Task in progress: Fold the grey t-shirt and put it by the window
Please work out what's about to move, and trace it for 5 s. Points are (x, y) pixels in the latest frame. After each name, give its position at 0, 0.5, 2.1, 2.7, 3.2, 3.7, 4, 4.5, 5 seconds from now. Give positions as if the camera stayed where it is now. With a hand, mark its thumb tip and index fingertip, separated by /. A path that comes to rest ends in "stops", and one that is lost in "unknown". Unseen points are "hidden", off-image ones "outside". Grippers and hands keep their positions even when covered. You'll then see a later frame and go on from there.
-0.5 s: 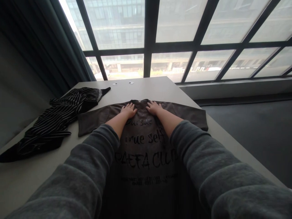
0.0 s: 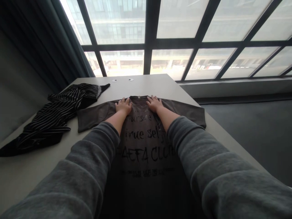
right hand: (147, 100)/(149, 96) (187, 118)/(188, 113) (194, 117)/(200, 114) (194, 117)/(198, 113) (195, 117)/(195, 109) (196, 116)/(196, 111) (196, 114)/(201, 114) unknown

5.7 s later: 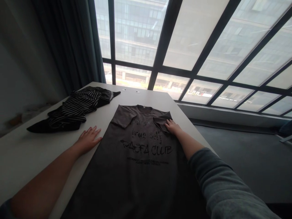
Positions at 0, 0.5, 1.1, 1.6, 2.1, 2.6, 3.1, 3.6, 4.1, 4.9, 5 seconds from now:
left hand: (100, 137)/(100, 130) (100, 138)/(99, 130) (99, 138)/(99, 130) (100, 138)/(100, 130) (104, 142)/(103, 135) (102, 177)/(108, 161) (88, 186)/(94, 168) (124, 174)/(127, 159) (135, 184)/(137, 164) (118, 206)/(125, 183) (116, 198)/(118, 175)
right hand: (165, 123)/(167, 120) (164, 115)/(167, 114) (151, 120)/(155, 116) (152, 124)/(153, 119) (154, 143)/(152, 133) (174, 195)/(171, 172) (180, 199)/(177, 177) (164, 175)/(162, 158) (158, 169)/(155, 155) (159, 180)/(155, 162) (161, 188)/(156, 168)

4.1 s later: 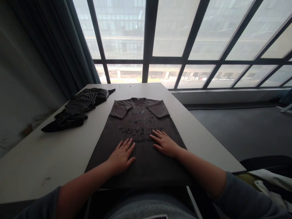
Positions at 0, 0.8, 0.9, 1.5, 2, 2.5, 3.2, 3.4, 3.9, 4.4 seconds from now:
left hand: (134, 158)/(135, 144) (123, 173)/(126, 158) (121, 168)/(120, 154) (118, 167)/(117, 153) (117, 167)/(116, 154) (155, 129)/(154, 127) (159, 115)/(158, 115) (160, 116)/(159, 116) (160, 115)/(159, 116) (160, 116)/(155, 112)
right hand: (153, 146)/(150, 136) (154, 153)/(150, 141) (155, 158)/(151, 145) (159, 174)/(152, 157) (160, 176)/(153, 158) (170, 121)/(168, 117) (171, 118)/(169, 116) (171, 118)/(170, 116) (172, 119)/(171, 117) (172, 121)/(173, 119)

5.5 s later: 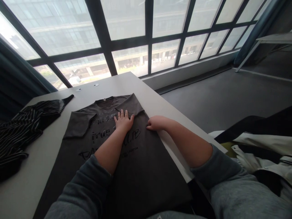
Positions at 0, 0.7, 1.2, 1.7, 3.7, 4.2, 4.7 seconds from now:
grey printed t-shirt: (112, 152) (112, 152) (112, 152) (102, 160) (107, 158) (119, 149) (113, 144)
left hand: (133, 115)/(126, 111) (87, 209)/(93, 184) outside outside outside (95, 211)/(97, 187) (96, 210)/(97, 186)
right hand: (148, 128)/(150, 128) (147, 128)/(151, 129) (149, 131)/(153, 131) (85, 130)/(87, 121) unknown

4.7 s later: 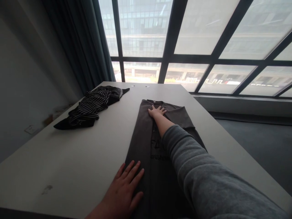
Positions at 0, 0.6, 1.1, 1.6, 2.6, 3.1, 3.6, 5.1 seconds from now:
grey printed t-shirt: (161, 148) (161, 148) (161, 148) (161, 148) (165, 143) (152, 142) stops
left hand: (138, 190)/(145, 171) (136, 178)/(140, 160) (135, 190)/(143, 173) (181, 193)/(186, 190) (213, 192)/(209, 190) (161, 186)/(159, 187) (160, 199)/(155, 194) (125, 207)/(137, 194)
right hand: (148, 109)/(153, 106) (143, 105)/(148, 103) (156, 118)/(156, 111) (182, 118)/(178, 114) unknown

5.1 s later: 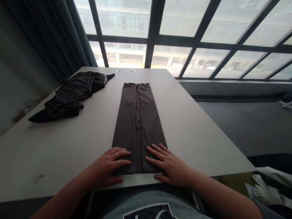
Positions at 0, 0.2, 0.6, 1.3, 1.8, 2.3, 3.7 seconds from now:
grey printed t-shirt: (139, 121) (139, 122) (139, 124) (142, 140) (142, 138) (138, 121) (140, 128)
left hand: (120, 175)/(130, 163) (111, 167)/(120, 164) (108, 164)/(123, 161) (120, 192)/(120, 194) (115, 176)/(119, 174) (121, 127)/(119, 123) (116, 162)/(122, 164)
right hand: (156, 176)/(145, 158) (162, 169)/(151, 161) (175, 164)/(161, 156) (180, 183)/(173, 180) (182, 160)/(176, 155) (157, 122)/(156, 121) (171, 157)/(165, 159)

